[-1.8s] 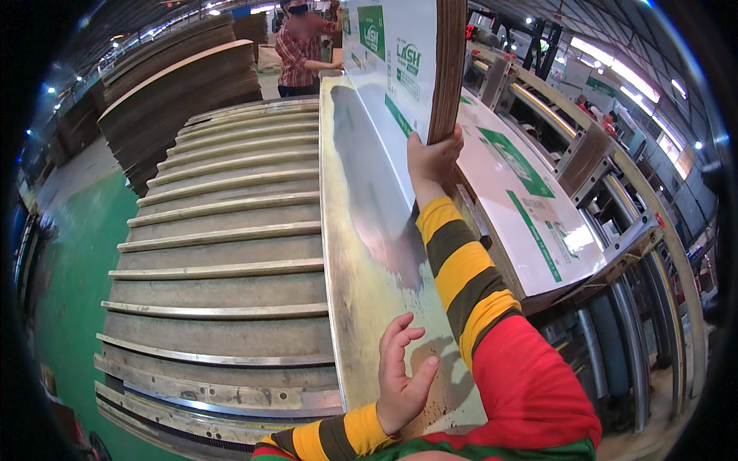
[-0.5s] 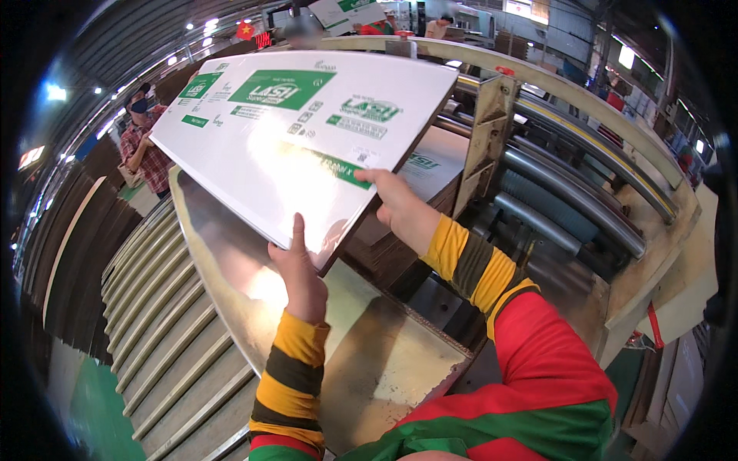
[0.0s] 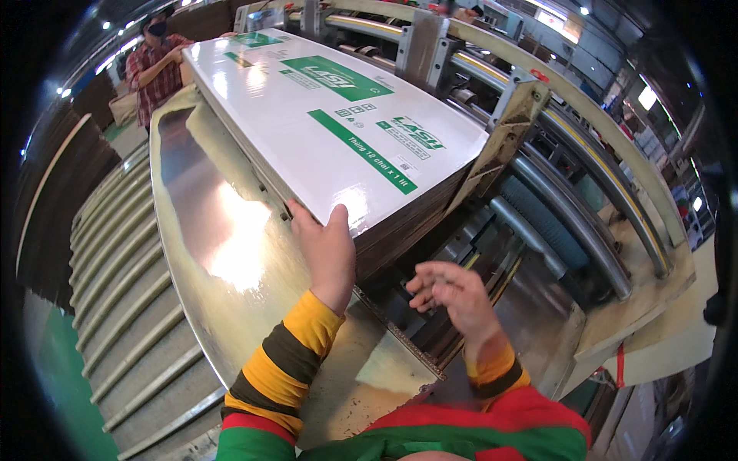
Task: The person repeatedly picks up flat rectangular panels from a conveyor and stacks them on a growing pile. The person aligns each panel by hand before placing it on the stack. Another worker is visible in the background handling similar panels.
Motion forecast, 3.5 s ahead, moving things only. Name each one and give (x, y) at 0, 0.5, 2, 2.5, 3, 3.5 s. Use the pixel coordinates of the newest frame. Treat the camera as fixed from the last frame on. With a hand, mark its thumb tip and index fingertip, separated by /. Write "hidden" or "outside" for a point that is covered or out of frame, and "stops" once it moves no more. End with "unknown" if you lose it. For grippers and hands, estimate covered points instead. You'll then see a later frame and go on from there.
left hand: (338, 207)/(293, 201) (382, 203)/(314, 192) (354, 272)/(332, 236) (291, 281)/(276, 264) (284, 277)/(260, 258) (288, 280)/(268, 260)
right hand: (428, 291)/(415, 268) (373, 338)/(373, 328) (352, 330)/(364, 320) (334, 330)/(353, 312) (312, 299)/(324, 298) (313, 304)/(321, 299)

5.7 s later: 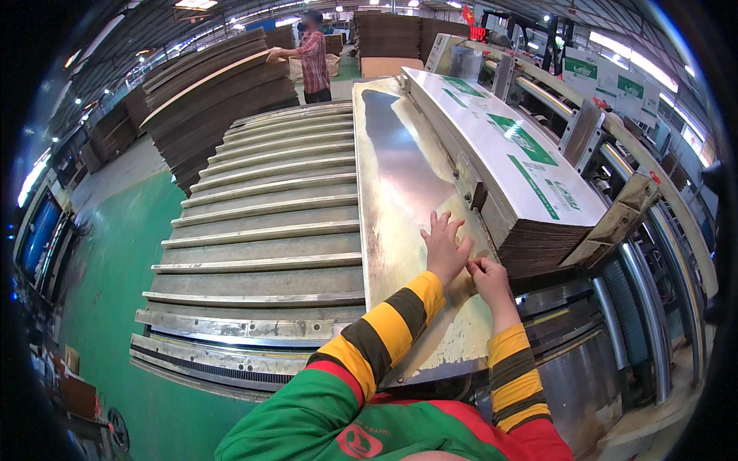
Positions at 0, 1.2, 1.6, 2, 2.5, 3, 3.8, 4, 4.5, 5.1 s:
bundle of white and green printed cardboard sheets: hidden hidden hidden (232, 50) (232, 50) (232, 50) (232, 50) (232, 50) (336, 54) (354, 69)
left hand: (467, 239)/(461, 223) (463, 239)/(459, 223) (461, 238)/(456, 222) (462, 238)/(458, 223) (462, 237)/(456, 222) (441, 222)/(428, 206) (379, 224)/(366, 214) (385, 229)/(369, 218) (375, 179)/(331, 171) (400, 173)/(370, 161)
right hand: (467, 264)/(471, 269) (464, 266)/(466, 267) (463, 266)/(466, 268) (463, 266)/(466, 268) (463, 268)/(467, 270) (463, 268)/(466, 270) (466, 252)/(474, 237) (460, 195)/(483, 167) (351, 115)/(407, 85) (376, 106)/(413, 89)

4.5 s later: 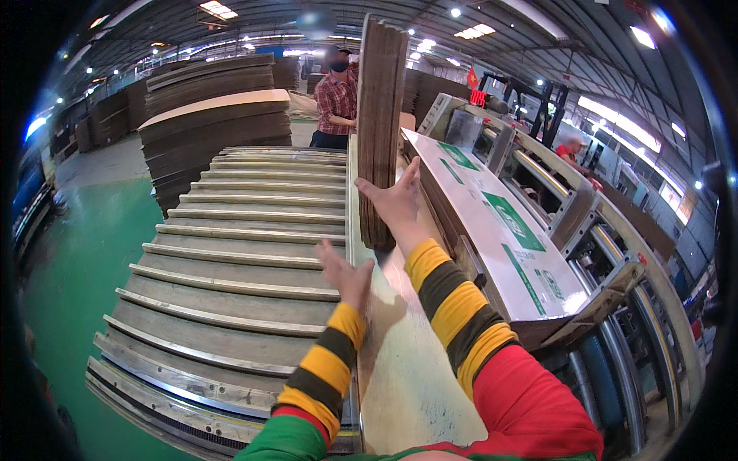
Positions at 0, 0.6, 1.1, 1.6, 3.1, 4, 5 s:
bundle of white and green printed cardboard sheets: (378, 129) (388, 143) (389, 145) (404, 153) (404, 160) (461, 205) (479, 224)
left hand: (369, 257)/(323, 240) (394, 251)/(364, 234) (386, 253)/(368, 236) (392, 253)/(381, 240) (234, 219)/(239, 225) (350, 257)/(345, 255) (408, 267)/(408, 260)
right hand: (357, 185)/(421, 160) (382, 174)/(424, 162) (380, 171)/(427, 168) (397, 177)/(434, 170) (405, 223)/(403, 213) (491, 422)/(510, 404) (409, 449)/(419, 431)

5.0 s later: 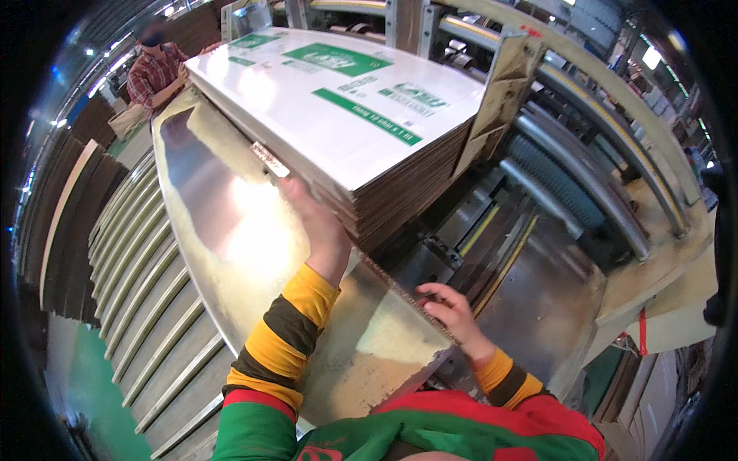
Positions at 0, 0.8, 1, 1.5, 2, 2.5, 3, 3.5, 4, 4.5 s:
bundle of white and green printed cardboard sheets: (334, 92) (336, 83) (334, 85) (338, 92) (337, 94) (334, 81) (367, 73) stops
left hand: (298, 172)/(297, 164) (314, 205)/(296, 184) (360, 207)/(328, 177) (378, 213)/(333, 180) (388, 219)/(335, 180) (393, 214)/(337, 176) (360, 195)/(325, 165) (351, 150)/(323, 133) (386, 192)/(367, 175) (393, 195)/(381, 183)
right hand: (424, 308)/(419, 288) (372, 189)/(386, 150) (376, 178)/(374, 149) (422, 100)/(440, 97) (429, 93)/(439, 89) (441, 130)/(455, 118) (405, 322)/(411, 290) (413, 290)/(418, 257) (444, 266)/(451, 245) (453, 248)/(459, 239)

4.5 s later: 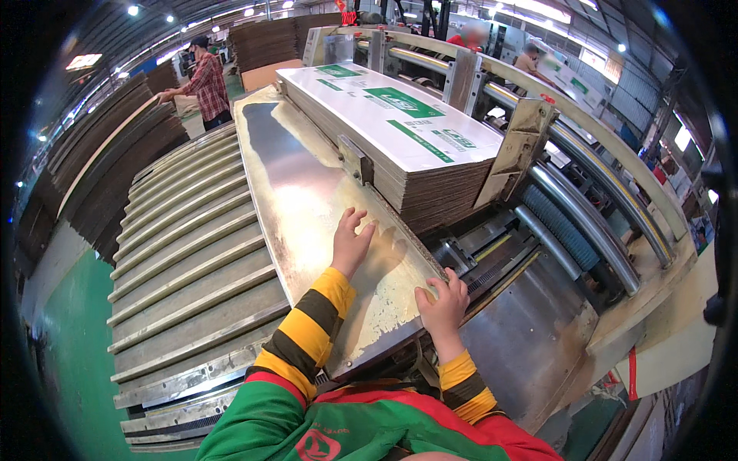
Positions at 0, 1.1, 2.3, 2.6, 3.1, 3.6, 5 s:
bundle of white and green printed cardboard sheets: hidden hidden (133, 121) (133, 121) (133, 121) (133, 121) (240, 91)
left hand: (372, 225)/(365, 212) (354, 216)/(353, 211) unknown
right hand: (420, 291)/(430, 284) (432, 299)/(430, 287) (435, 298)/(431, 289) (435, 296)/(432, 289) (436, 292)/(438, 282) (284, 151)/(301, 106) (304, 120)/(336, 105)

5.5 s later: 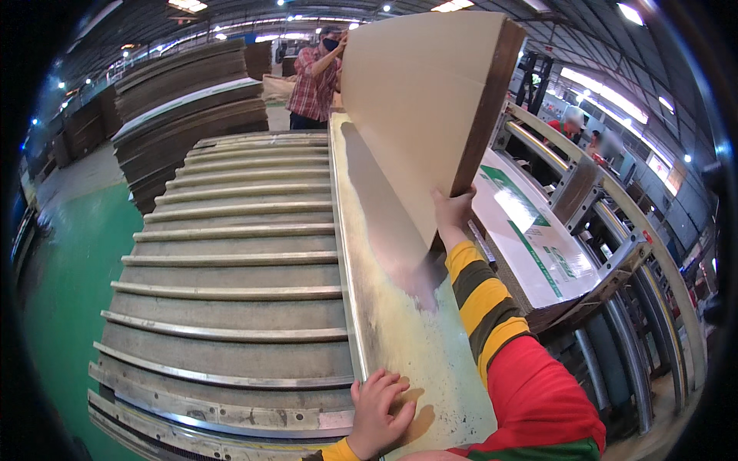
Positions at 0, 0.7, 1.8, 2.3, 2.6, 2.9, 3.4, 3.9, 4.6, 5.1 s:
bundle of white and green printed cardboard sheets: (427, 115) (342, 92) (527, 214) (530, 219) (524, 220) (517, 214) (507, 196) stops
left hand: (412, 405)/(404, 387) (335, 356)/(328, 327) (505, 275)/(490, 275) (511, 274)/(489, 258) (507, 273)/(487, 252) (530, 269)/(509, 242) (515, 334)/(510, 303) (527, 420)/(536, 404) (476, 365)/(466, 347) (486, 372)/(481, 361)
right hand: (433, 188)/(468, 183) (437, 198)/(460, 171) (504, 417)/(508, 400) (520, 414)/(517, 409) (518, 414)/(516, 410) (520, 413)/(517, 410) (523, 406)/(519, 403) (529, 401)/(524, 399) (478, 378)/(477, 370) (464, 386)/(467, 373)

